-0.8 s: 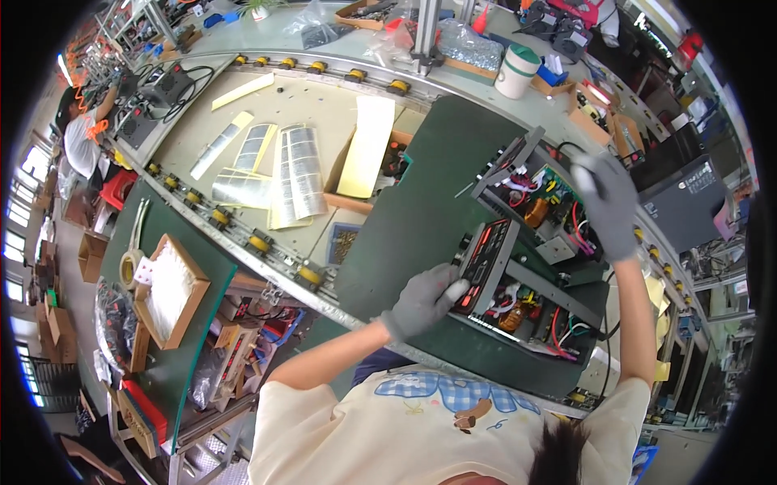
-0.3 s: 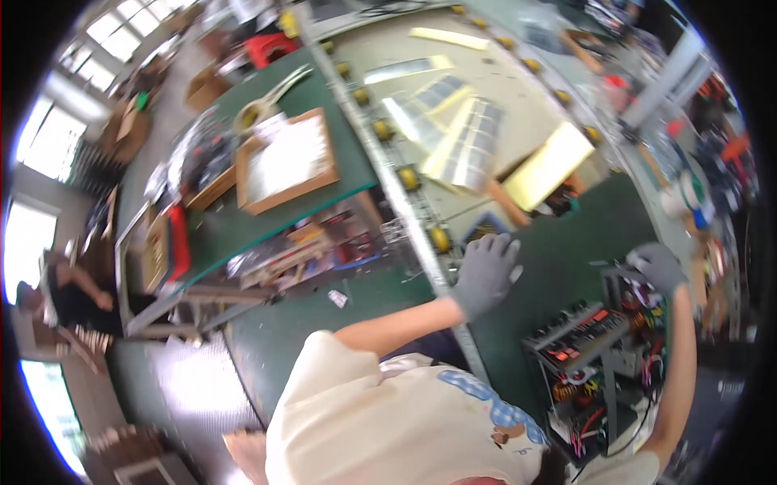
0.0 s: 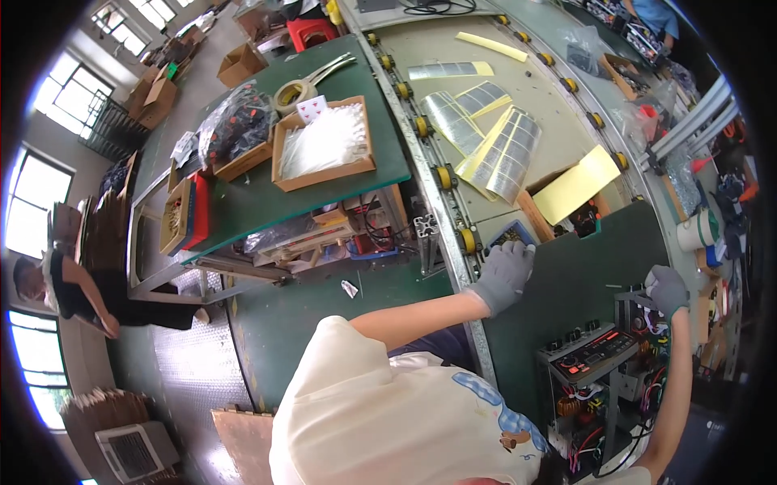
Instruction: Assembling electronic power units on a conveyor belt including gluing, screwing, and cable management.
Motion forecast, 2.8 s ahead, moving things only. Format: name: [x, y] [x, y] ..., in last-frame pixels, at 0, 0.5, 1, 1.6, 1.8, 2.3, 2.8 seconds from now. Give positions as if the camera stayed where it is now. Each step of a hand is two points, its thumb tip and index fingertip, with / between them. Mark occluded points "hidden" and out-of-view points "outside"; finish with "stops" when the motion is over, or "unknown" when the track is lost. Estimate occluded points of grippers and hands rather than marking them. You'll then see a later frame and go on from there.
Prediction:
small black control knob: hidden hidden hidden [584, 205] [605, 235] [627, 290] [635, 294]
left hand: [526, 268]/[527, 249] [574, 222]/[582, 218] [571, 220]/[572, 216] [585, 199]/[587, 203] [612, 221]/[611, 227] [633, 293]/[634, 295] [635, 287]/[635, 289]
right hand: [652, 287]/[651, 281] [683, 311]/[691, 300] [670, 393]/[674, 386] [668, 409]/[674, 402] [665, 414]/[671, 408] [659, 407]/[659, 407] [667, 398]/[668, 396]

